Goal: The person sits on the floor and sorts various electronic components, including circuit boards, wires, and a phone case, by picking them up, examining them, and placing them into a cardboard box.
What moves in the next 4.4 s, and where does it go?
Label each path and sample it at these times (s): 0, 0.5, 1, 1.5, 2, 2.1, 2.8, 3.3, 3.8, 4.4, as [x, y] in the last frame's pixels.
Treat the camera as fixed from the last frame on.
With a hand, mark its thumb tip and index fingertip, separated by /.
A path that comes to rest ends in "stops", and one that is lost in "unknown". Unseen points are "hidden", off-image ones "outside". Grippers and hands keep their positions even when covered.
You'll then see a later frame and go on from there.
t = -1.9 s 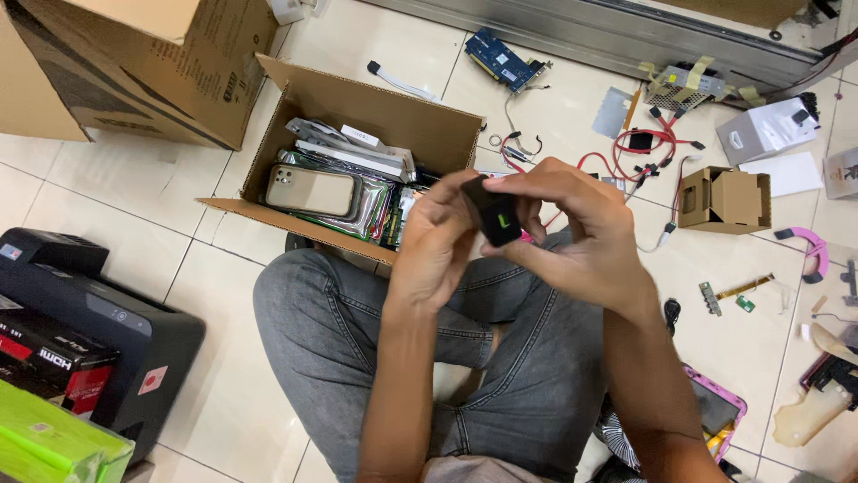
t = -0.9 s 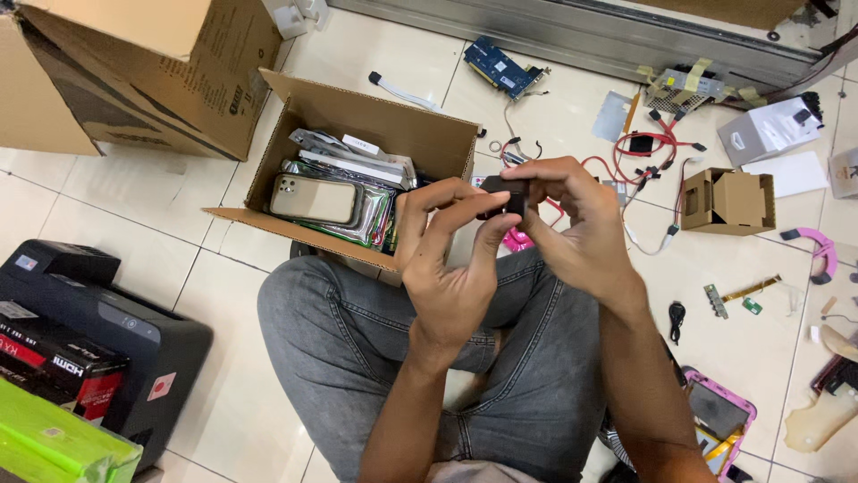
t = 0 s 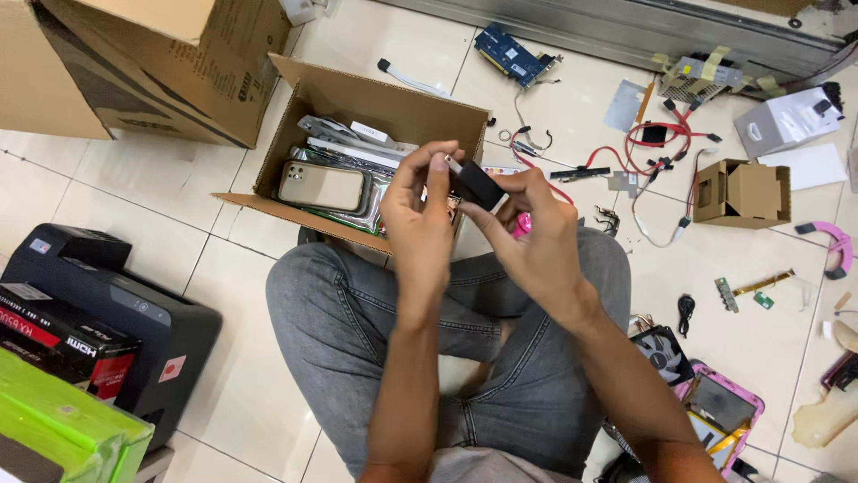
black USB wall charger: [477, 185] [463, 186] [321, 163] [162, 181] [98, 208] [97, 210] [97, 247] [185, 233] [341, 220] [491, 232]
left hand: [442, 158]/[453, 143] [441, 164]/[431, 161] [308, 145]/[297, 157] [149, 190]/[147, 207] [86, 227]/[94, 202] [89, 230]/[97, 202] [93, 257]/[102, 245] [136, 252]/[144, 251] [303, 230]/[288, 202] [472, 244]/[477, 208]
right hand: [467, 203]/[496, 180] [465, 201]/[473, 173] [337, 173]/[324, 157] [175, 187]/[170, 183] [87, 214]/[81, 187] [86, 217]/[78, 189] [90, 276]/[67, 223] [189, 210]/[242, 221] [357, 220]/[386, 252] [490, 253]/[539, 210]

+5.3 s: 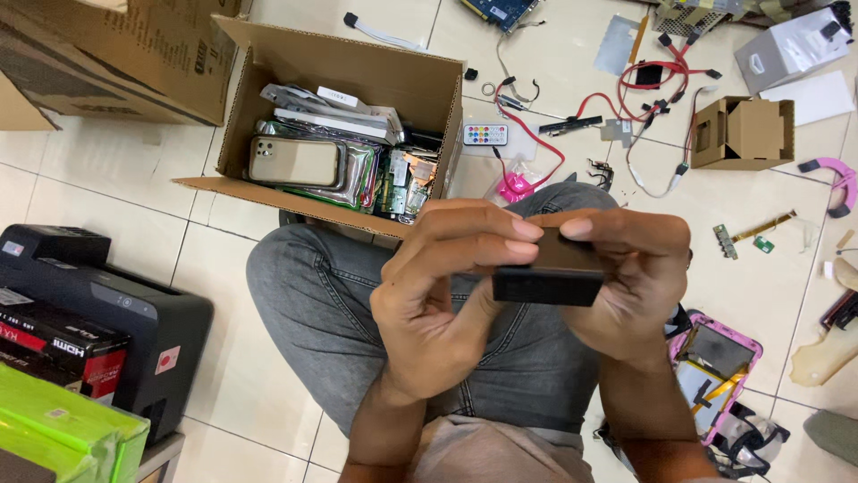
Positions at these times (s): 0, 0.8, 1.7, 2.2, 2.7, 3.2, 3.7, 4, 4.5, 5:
black USB wall charger: [547, 271] [544, 295] [528, 293] [543, 204] [499, 221] [637, 254] [816, 319] [809, 324] stops
left hand: [514, 272]/[525, 254] [498, 276]/[506, 265] [498, 282]/[493, 245] [536, 245]/[520, 193] [467, 229]/[508, 141] [691, 272]/[696, 217] [823, 353]/[831, 318] [770, 255]/[777, 226] [629, 107]/[612, 41] [607, 66]/[588, 42]
right hand: [539, 271]/[592, 233] [538, 291]/[563, 249] [529, 286]/[568, 255] [570, 232]/[587, 178] [462, 291]/[588, 211] [696, 283]/[708, 230] [834, 328]/outside [805, 230]/[840, 215] [645, 76]/[667, 52] [636, 70]/[650, 56]

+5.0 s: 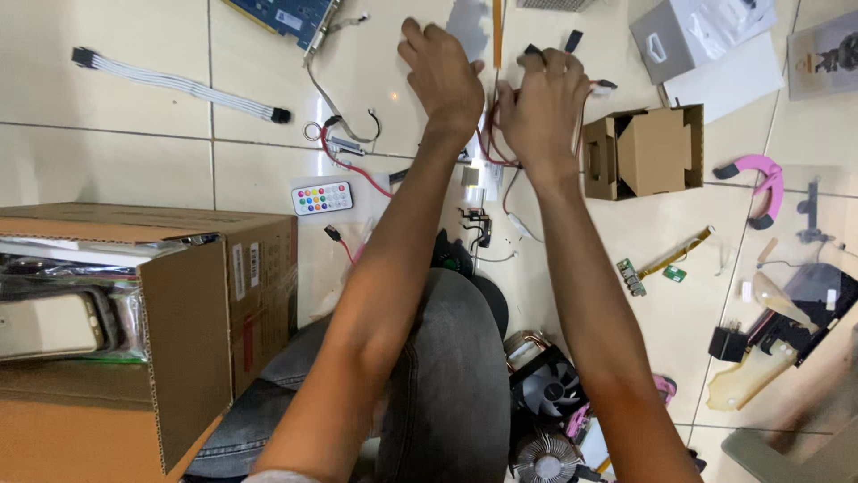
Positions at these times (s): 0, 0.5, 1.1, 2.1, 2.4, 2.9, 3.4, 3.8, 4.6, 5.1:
thin gray rectangular sheet: [468, 27] [450, 46] [449, 53] [631, 312] [754, 358] [820, 303] stops
flat orange-brown strip: [497, 34] [497, 34] [497, 34] [497, 34] [497, 34] [497, 34] [487, 79] [521, 148] hidden hidden
long black plastic bar: [402, 174] [402, 174] [402, 174] [402, 174] [402, 174] [402, 174] [402, 174] [402, 174] [402, 174] [441, 178]
short red SATA cable: [470, 121] [470, 121] [470, 121] [470, 121] [470, 121] [470, 121] [470, 121] [470, 121] [470, 121] [471, 150]
left hand: [474, 66]/[438, 37] [435, 89]/[406, 59] [439, 108]/[419, 51] [701, 436]/[668, 442] [664, 443]/[697, 427] [563, 273]/[574, 231] [433, 155]/[445, 150] [494, 178]/[509, 144] [736, 448]/[728, 394] [413, 213]/[420, 174]
right hand: [504, 82]/[521, 57] [473, 63]/[492, 52] [489, 65]/[474, 55] [677, 365]/[704, 350] [817, 409]/[840, 420] [592, 269]/[612, 243] [482, 102]/[493, 96] [519, 180]/[505, 165] [832, 426]/outside [482, 241]/[486, 220]

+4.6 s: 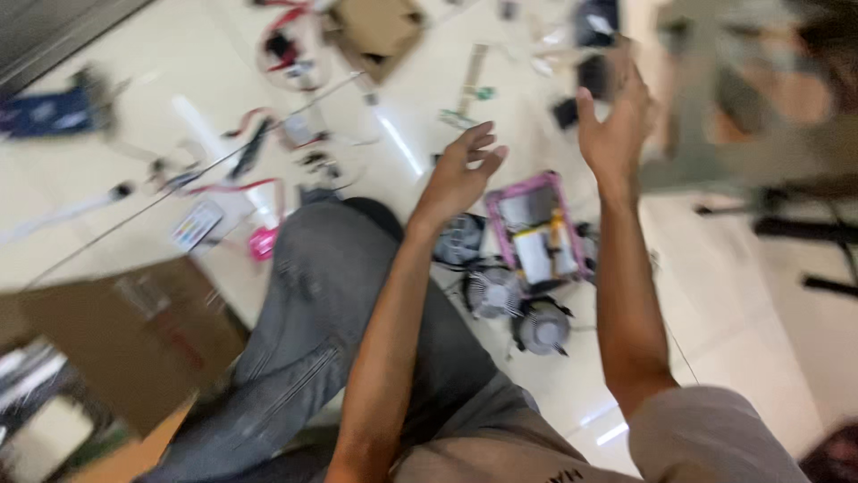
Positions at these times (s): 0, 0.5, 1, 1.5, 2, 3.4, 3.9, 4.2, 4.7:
long black plastic bar: [251, 148] [242, 147] [217, 134] [178, 127] [265, 134] [608, 67] stops
gold ribbon cable with small board: [469, 86] [469, 86] [469, 86] [469, 86] [469, 86] [466, 82] [419, 109] [392, 118] [366, 124]
thin bent white wire: [502, 52] [502, 52] [502, 52] [502, 52] [502, 52] [502, 52] [481, 53] [432, 91] [391, 96]
tiny green circuit board: [484, 94] [484, 94] [484, 94] [484, 94] [484, 94] [484, 94] [481, 95] [436, 126] [436, 126]
short red SATA cable: [253, 114] [264, 117] [258, 80] stops
small silver metal plate: [300, 129] [285, 133] [283, 103] stops
left hand: [502, 149]/[493, 124] [227, 181]/[205, 150] [203, 184]/[196, 151] [158, 151]/[167, 134] [224, 169]/[241, 151] [475, 151]/[477, 119] [449, 184]/[442, 148] [441, 186]/[423, 155] [243, 196]/[238, 161]
right hand: [585, 92]/[630, 57] [268, 157]/[258, 142] [249, 130]/[239, 120] [159, 132]/[154, 132] [208, 123]/[213, 134] [546, 128]/[529, 105] [481, 103]/[475, 77] [436, 100]/[432, 86] [284, 163]/[261, 145]

